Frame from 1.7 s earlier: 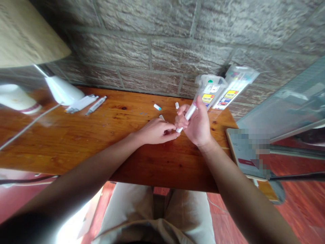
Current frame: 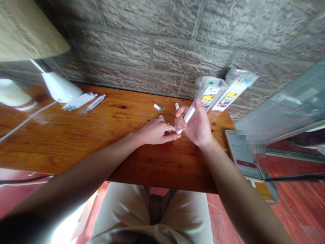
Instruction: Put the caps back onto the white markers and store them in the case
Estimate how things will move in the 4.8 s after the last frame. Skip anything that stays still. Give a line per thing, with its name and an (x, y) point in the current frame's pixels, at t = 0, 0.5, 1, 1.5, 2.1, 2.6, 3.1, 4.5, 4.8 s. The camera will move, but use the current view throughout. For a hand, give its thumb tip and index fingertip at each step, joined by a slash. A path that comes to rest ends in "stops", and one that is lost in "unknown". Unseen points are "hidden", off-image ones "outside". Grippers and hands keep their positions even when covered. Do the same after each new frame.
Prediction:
right hand: (201, 93)/(179, 115) (199, 94)/(177, 114) (197, 94)/(174, 112) (199, 94)/(174, 114) (197, 95)/(170, 108) (197, 95)/(171, 110) (195, 96)/(170, 107) (198, 94)/(174, 117) (201, 94)/(175, 119)

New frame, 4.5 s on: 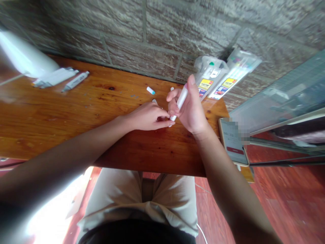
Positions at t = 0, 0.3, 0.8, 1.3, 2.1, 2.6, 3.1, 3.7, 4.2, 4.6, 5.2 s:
white marker with pink cap: (181, 101) (181, 101) (180, 101) (179, 103) (189, 101) (188, 101) (187, 103) (186, 104) (191, 101) stops
right hand: (197, 70)/(168, 98) (200, 71)/(168, 101) (199, 71)/(168, 101) (194, 72)/(166, 103) (209, 68)/(191, 101) (203, 76)/(188, 95) (205, 75)/(189, 87) (208, 75)/(193, 90) (214, 79)/(206, 88) (219, 77)/(201, 87) (221, 78)/(195, 89)

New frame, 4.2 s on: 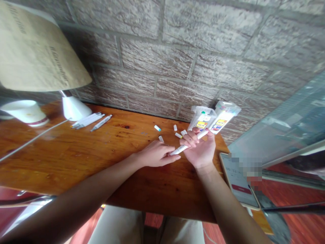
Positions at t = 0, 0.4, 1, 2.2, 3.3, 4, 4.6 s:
right hand: (206, 127)/(201, 133) (210, 124)/(196, 133) (211, 125)/(192, 136) (211, 124)/(195, 142) (218, 124)/(196, 139) (213, 125)/(196, 145) (221, 125)/(200, 143)

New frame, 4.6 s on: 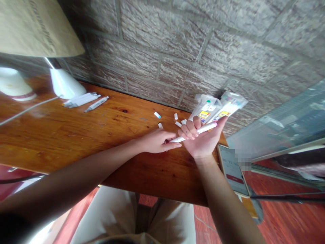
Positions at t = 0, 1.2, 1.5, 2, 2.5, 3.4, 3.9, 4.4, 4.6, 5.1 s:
white marker with pink cap: (193, 133) (194, 131) (194, 130) (190, 132) (187, 132) (191, 132) (187, 126) (192, 127) (190, 125) (188, 127)
left hand: (181, 146)/(170, 147) (182, 149)/(169, 149) (182, 148)/(169, 148) (180, 146)/(166, 144) (179, 145)/(167, 144) (180, 147)/(167, 146) (177, 133)/(174, 133) (178, 135)/(170, 137) stops
right hand: (229, 114)/(204, 131) (220, 115)/(201, 133) (220, 114)/(200, 133) (221, 113)/(200, 127) (215, 114)/(189, 128) (212, 114)/(195, 128) (183, 117)/(179, 126) (197, 113)/(188, 124) (185, 116)/(182, 124) (183, 120)/(179, 126)

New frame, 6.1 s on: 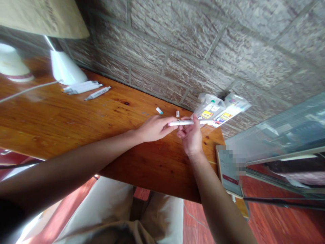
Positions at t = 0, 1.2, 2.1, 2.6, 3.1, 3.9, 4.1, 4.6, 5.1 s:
white marker with pink cap: (191, 123) (187, 121) (205, 108) (229, 109) (222, 108) (212, 108) stops
white marker with grey tip: (98, 93) (98, 93) (98, 93) (98, 93) (98, 93) (98, 93) (98, 93) (98, 93) (123, 103)
left hand: (176, 128)/(175, 127) (176, 127)/(170, 130) (176, 123)/(170, 128) (177, 124)/(168, 129) (175, 124)/(167, 130) (169, 118)/(167, 119) (160, 106)/(160, 105) (143, 99)/(136, 91) (124, 101)/(122, 98)
right hand: (195, 112)/(182, 120) (179, 117)/(177, 124) (211, 112)/(212, 110) (233, 114)/(237, 111) unknown

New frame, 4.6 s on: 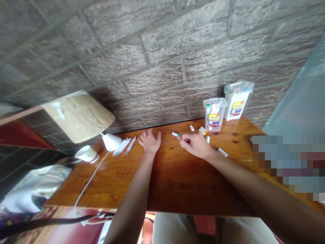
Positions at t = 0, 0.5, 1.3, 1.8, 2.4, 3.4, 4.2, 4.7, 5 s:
white marker with grey tip: (131, 146) (148, 144) (180, 141) (185, 145) (186, 143) (199, 129) (199, 128) (197, 126) (197, 127)
white marker cap: (182, 144) (182, 144) hidden hidden hidden (183, 143) (185, 143) (175, 134) (175, 133)
left hand: (159, 133)/(152, 130) (148, 142)/(146, 140) (184, 140)/(184, 138) (188, 145)/(189, 151) (189, 141)/(190, 149) (188, 145)/(188, 143) (188, 142)/(186, 138) (173, 129)/(173, 131) (172, 130)/(173, 130)
right hand: (179, 137)/(187, 145) (181, 135)/(189, 144) (178, 133)/(183, 147) (181, 134)/(187, 150) (181, 131)/(187, 148) (196, 118)/(203, 129) (198, 117)/(203, 128) (189, 120)/(192, 127) (187, 122)/(186, 129)

